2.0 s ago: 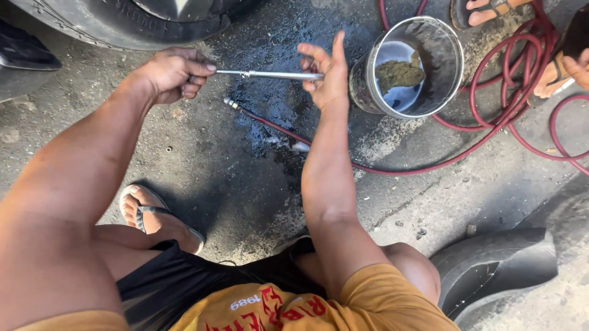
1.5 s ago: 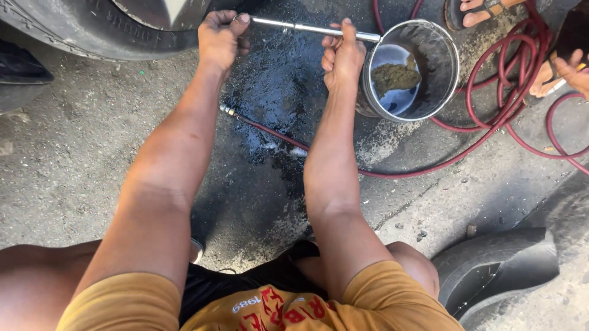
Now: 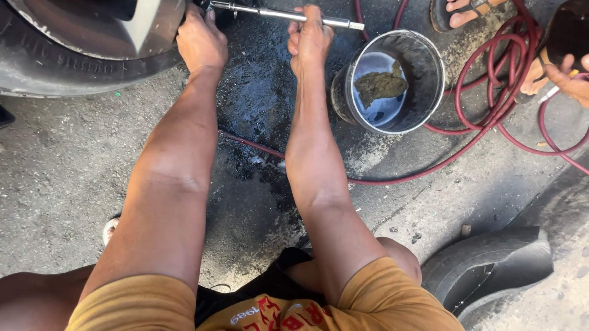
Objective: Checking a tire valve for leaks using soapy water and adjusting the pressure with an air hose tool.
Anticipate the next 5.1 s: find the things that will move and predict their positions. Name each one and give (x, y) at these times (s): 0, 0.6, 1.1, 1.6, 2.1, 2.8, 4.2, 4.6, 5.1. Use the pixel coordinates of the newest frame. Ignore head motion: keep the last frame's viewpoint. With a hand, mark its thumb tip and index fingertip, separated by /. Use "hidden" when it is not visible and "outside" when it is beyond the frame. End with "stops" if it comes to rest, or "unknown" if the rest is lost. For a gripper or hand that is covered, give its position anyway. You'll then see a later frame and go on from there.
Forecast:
silver tire pressure gauge: (285, 15) (291, 46) (258, 40) (195, 69) (155, 58) stops
red air hose with metal chuck: (396, 180) (396, 180) (378, 181) (403, 185) (390, 140) (369, 134) (355, 132) stops
left hand: (210, 15)/(207, 19) (264, 61)/(266, 49) (219, 64)/(222, 48) (146, 100)/(150, 84) (101, 89)/(104, 75) stops
right hand: (304, 11)/(295, 9) (302, 29)/(285, 45) (202, 132)/(207, 112) (264, 47)/(272, 40) (223, 16)/(222, 11) (219, 8)/(215, 3) (215, 6)/(217, 24) stops

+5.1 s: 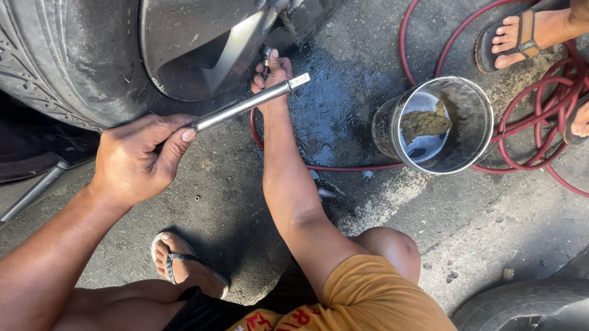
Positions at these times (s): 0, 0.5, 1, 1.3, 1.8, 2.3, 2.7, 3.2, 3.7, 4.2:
silver tire pressure gauge: (239, 108) (240, 106) (241, 107) (240, 101) (260, 127) (336, 100) (359, 64) (339, 49) (333, 39) (336, 50)
red air hose with metal chuck: (398, 165) (398, 166) (397, 166) (398, 166) (427, 216) stops
left hand: (192, 132)/(194, 122) (192, 130)/(195, 122) (193, 132)/(194, 122) (193, 131)/(192, 128) (233, 140)/(234, 139) (312, 110)/(312, 100) (275, 72)/(265, 70) (278, 54)/(274, 58) (275, 48)/(268, 56) (272, 49)/(268, 55)
right hand: (276, 48)/(274, 65) (276, 48)/(275, 66) (276, 48)/(274, 65) (274, 50)/(272, 59) (335, 102)/(323, 100) (332, 90)/(320, 96) (378, 57)/(366, 56) (355, 37)/(345, 45) (349, 26)/(338, 33) (343, 44)/(335, 43)

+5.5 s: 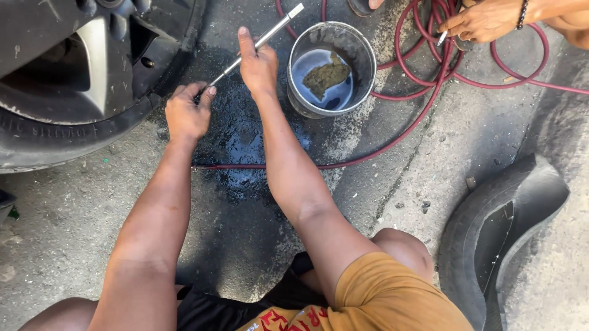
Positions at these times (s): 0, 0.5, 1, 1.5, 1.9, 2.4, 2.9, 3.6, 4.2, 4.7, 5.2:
silver tire pressure gauge: (248, 52) (219, 75) (180, 119) (175, 117) (175, 116) (175, 116) (177, 116) (176, 113) (181, 108) (215, 61) (208, 37)
left hand: (213, 89)/(206, 83) (203, 129)/(202, 135) (202, 163)/(204, 171) (198, 160)/(202, 169) (198, 160)/(200, 171) (199, 161)/(201, 172) (201, 158)/(205, 168) (201, 156)/(207, 163) (198, 154)/(203, 162) (186, 93)/(177, 89) (167, 65)/(168, 78)
right hand: (242, 28)/(246, 62) (243, 33)/(220, 38) (159, 70)/(154, 73) (152, 68)/(150, 65) (151, 69)/(151, 66) (150, 69)/(151, 66) (152, 69)/(152, 68) (152, 65)/(150, 64) (164, 50)/(156, 66) (205, 39)/(207, 58) (210, 16)/(208, 30)

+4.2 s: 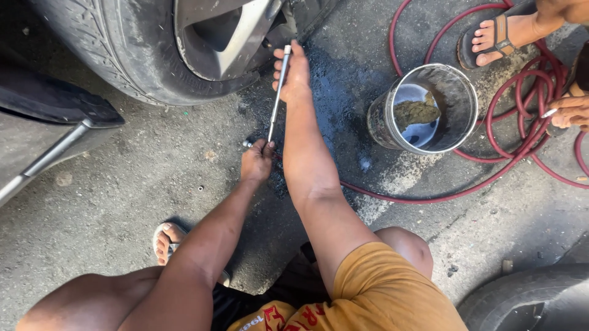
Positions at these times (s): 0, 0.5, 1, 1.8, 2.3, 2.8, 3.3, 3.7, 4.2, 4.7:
silver tire pressure gauge: (278, 97) (331, 67) (331, 43) (331, 46) (340, 42) (349, 53) (348, 56) (334, 63) (329, 46) (328, 39)
small red valve tool: hidden hidden hidden hidden hidden hidden hidden (371, 60) (352, 53) (348, 43)
left hand: (272, 143)/(273, 152) (291, 86)/(282, 78) (283, 54)/(276, 65) (274, 50)/(271, 59) (280, 52)/(270, 54) (290, 74)/(284, 70) (289, 78)/(282, 72) (280, 80)/(275, 76) (275, 62)/(265, 57) (273, 50)/(270, 57)
right hand: (290, 41)/(274, 52) (335, 46)/(326, 62) (346, 26)/(335, 37) (337, 39)/(329, 40) (351, 20)/(335, 38) (364, 28)/(345, 54) (363, 32)/(343, 58) (424, 31)/(368, 42) (372, 21)/(354, 35) (361, 23)/(353, 31)

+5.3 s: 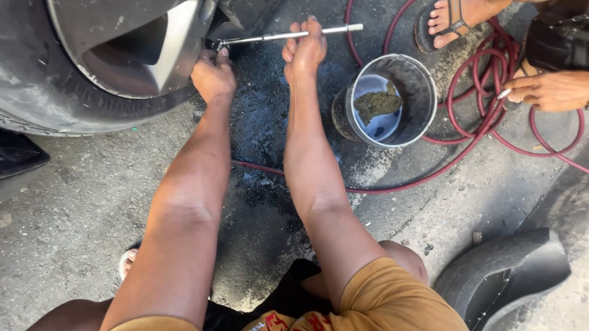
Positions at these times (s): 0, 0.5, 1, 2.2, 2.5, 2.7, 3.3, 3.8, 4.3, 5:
silver tire pressure gauge: (287, 36) (305, 49) (316, 56) (327, 30) (331, 35) (329, 35) (258, 49) (175, 71) (200, 55) (184, 48)
red air hose with metal chuck: (396, 188) (396, 188) (396, 188) (393, 191) (396, 190) (399, 192) (404, 192) (376, 172) (373, 168) (365, 165)
left hand: (223, 51)/(222, 60) (250, 62)/(240, 60) (268, 61)/(259, 57) (272, 68)/(279, 61) (272, 73)/(278, 65) (272, 74)/(278, 66) (217, 93)/(222, 74) (131, 117)/(138, 101) (136, 112)/(142, 95) (125, 111)/(125, 85)
right hand: (312, 19)/(303, 27) (332, 23)/(317, 33) (338, 31)/(321, 38) (209, 164)/(214, 148) (209, 162)/(207, 148) (212, 143)/(214, 134) (254, 92)/(256, 89) (233, 58)/(226, 62) (227, 57)/(219, 61) (220, 56)/(213, 63)

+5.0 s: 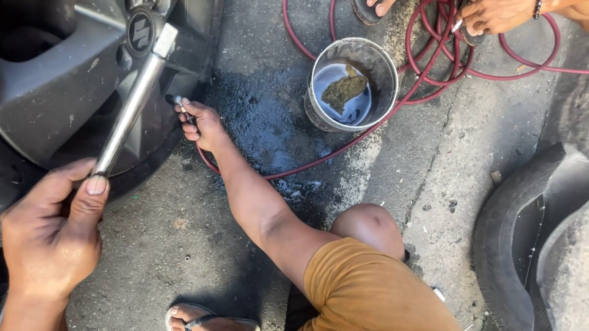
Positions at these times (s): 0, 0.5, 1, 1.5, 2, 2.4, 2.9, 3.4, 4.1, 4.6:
silver tire pressure gauge: (131, 109) (137, 103) (144, 105) (172, 122) (222, 152) (241, 108) (251, 80) (229, 73) (228, 67) (233, 52)
red air hose with metal chuck: (350, 145) (350, 141) (351, 141) (359, 146) (383, 154) stops
small red valve tool: hidden hidden hidden hidden (279, 103) (263, 129) (267, 90) hidden hidden hidden
left hand: (99, 181)/(93, 159) (105, 174)/(101, 155) (106, 176)/(105, 154) (142, 184)/(144, 172) (202, 175)/(199, 174) (226, 134)/(225, 128) (189, 123)/(181, 121) (184, 101)/(185, 106) (178, 98)/(178, 104) (188, 98)/(175, 98)
right hand: (180, 100)/(176, 109) (176, 97)/(178, 107) (175, 98)/(178, 105) (189, 110)/(183, 115) (298, 69)/(258, 86) (253, 89)/(237, 103) (265, 70)/(254, 73) (233, 66)/(226, 68) (225, 62)/(215, 64) (223, 42)/(221, 61)

